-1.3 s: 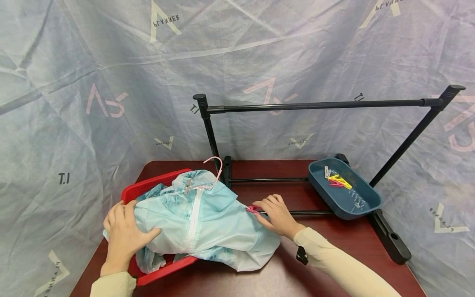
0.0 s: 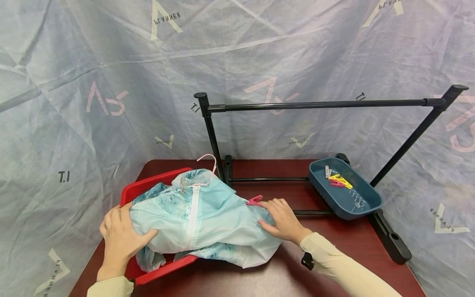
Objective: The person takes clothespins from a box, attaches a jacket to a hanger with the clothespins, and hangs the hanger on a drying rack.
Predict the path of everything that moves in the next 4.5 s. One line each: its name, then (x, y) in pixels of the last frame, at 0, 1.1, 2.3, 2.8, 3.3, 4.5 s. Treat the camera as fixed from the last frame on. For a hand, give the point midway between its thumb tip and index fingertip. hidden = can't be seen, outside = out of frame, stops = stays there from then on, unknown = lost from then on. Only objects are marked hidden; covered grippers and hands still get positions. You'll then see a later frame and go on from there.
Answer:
pink hanger: (210, 181) (210, 184) (211, 186) (211, 185) (213, 184) (220, 181)
pink clothespin: (255, 201) (255, 199) (254, 200) (255, 200) (257, 200) (268, 201)
grey clothespin: (183, 184) (184, 188) (184, 191) (184, 190) (185, 189) (193, 183)
left hand: (144, 217) (146, 222) (147, 225) (147, 226) (147, 227) (146, 218)
right hand: (259, 213) (257, 218) (257, 223) (259, 220) (262, 219) (271, 222)

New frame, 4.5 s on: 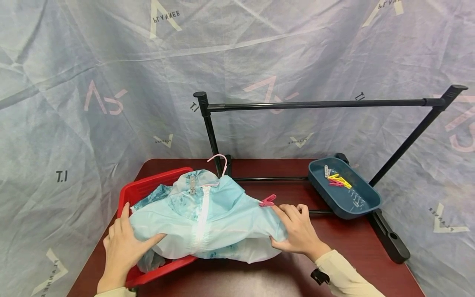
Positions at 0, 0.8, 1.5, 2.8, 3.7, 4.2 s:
light blue patterned jacket: (206, 219) (210, 220) (216, 218) (223, 215) (229, 212) (232, 211)
pink hanger: (220, 181) (231, 177) (242, 173) (258, 168) (265, 170) (269, 170)
pink clothespin: (268, 200) (277, 201) (286, 200) (299, 199) (304, 203) (307, 205)
grey clothespin: (193, 183) (202, 177) (214, 170) (232, 162) (242, 160) (246, 160)
left hand: (145, 218) (144, 222) (148, 224) (154, 225) (155, 227) (162, 222)
right hand: (271, 222) (279, 222) (286, 221) (298, 220) (302, 223) (304, 225)

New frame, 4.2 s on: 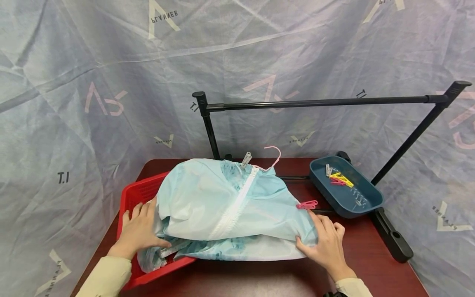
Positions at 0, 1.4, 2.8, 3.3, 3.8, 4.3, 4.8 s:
pink hanger: (269, 170) (274, 175) (276, 179) stops
pink clothespin: (307, 205) (311, 212) (311, 217) stops
grey clothespin: (246, 160) (254, 164) (256, 168) (256, 168) (258, 167) stops
left hand: (163, 222) (174, 217) (169, 222) unknown
right hand: (304, 224) (307, 231) (307, 237) stops

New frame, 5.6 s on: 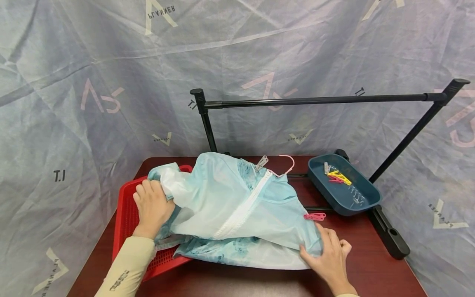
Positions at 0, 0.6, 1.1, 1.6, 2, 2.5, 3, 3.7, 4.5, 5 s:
light blue patterned jacket: (237, 212) (240, 212) (245, 212) (248, 211) (253, 209) (258, 207) (267, 207) (276, 208) (290, 208) (303, 207)
pink hanger: (281, 176) (285, 175) (293, 173) (300, 169) (306, 168) (316, 166) (329, 165) (344, 166) (366, 167) (387, 169)
pink clothespin: (315, 216) (318, 217) (324, 216) (329, 215) (334, 215) (341, 214) (351, 216) (364, 218) (379, 220) (397, 223)
grey clothespin: (262, 163) (265, 161) (274, 157) (280, 154) (288, 151) (297, 148) (311, 146) (327, 145) (347, 145) (368, 146)
left hand: (162, 192) (186, 200) (208, 205) (225, 205) (237, 202) (249, 202) (259, 200) (275, 198) (287, 198) (292, 200)
right hand: (309, 236) (313, 236) (317, 235) (322, 233) (325, 232) (330, 232) (339, 232) (350, 232) (365, 232) (379, 234)

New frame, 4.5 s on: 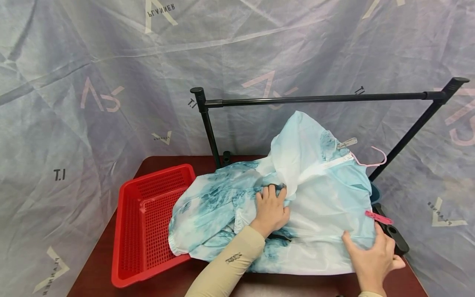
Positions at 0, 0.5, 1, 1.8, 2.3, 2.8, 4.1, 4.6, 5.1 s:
light blue patterned jacket: (289, 206) (303, 206) (313, 207) (317, 208) (317, 208) (316, 208) (313, 211) (311, 212) (309, 214)
pink hanger: (365, 166) (386, 168) (400, 168) (406, 168) (406, 167) (402, 163) (384, 154) (378, 152) (368, 152)
pink clothespin: (379, 218) (396, 221) (407, 222) (413, 222) (414, 222) (412, 219) (407, 213) (404, 212) (400, 210)
grey clothespin: (347, 144) (367, 144) (381, 143) (387, 143) (386, 142) (382, 139) (361, 134) (354, 133) (343, 133)
left hand: (287, 196) (292, 199) (293, 201) (292, 201) (289, 202) (282, 201) (259, 189) (251, 185) (243, 183)
right hand: (364, 230) (378, 232) (387, 232) (392, 232) (392, 232) (391, 230) (388, 226) (385, 225) (381, 224)

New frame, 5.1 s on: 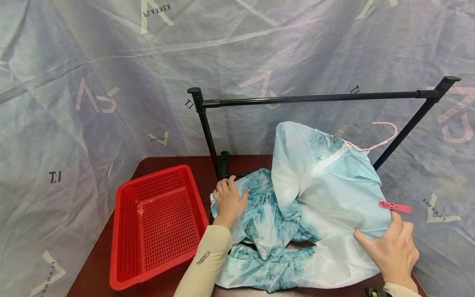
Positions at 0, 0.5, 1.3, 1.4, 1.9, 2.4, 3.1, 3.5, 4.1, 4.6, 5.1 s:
light blue patterned jacket: (307, 213) (304, 214) (303, 215) (304, 215) (302, 216) (300, 217) (297, 218) (296, 220) (292, 222) stops
pink hanger: (364, 150) (360, 150) (353, 150) (352, 150) (347, 150) (343, 152) (331, 156) (328, 158) (316, 163) (309, 166) (309, 166)
pink clothespin: (396, 207) (392, 206) (388, 205) (387, 205) (384, 204) (381, 204) (374, 206) (370, 207) (363, 205) (359, 204) (359, 204)
grey clothespin: (339, 132) (335, 133) (328, 135) (328, 135) (323, 136) (320, 137) (309, 143) (306, 146) (294, 154) (288, 158) (288, 158)
left hand: (241, 183) (231, 180) (217, 173) (215, 172) (212, 164) (211, 158) (213, 144) (212, 140) stops
right hand: (378, 221) (374, 222) (372, 221) (372, 220) (372, 219) (377, 218) (373, 217) (371, 217) (365, 215) stops

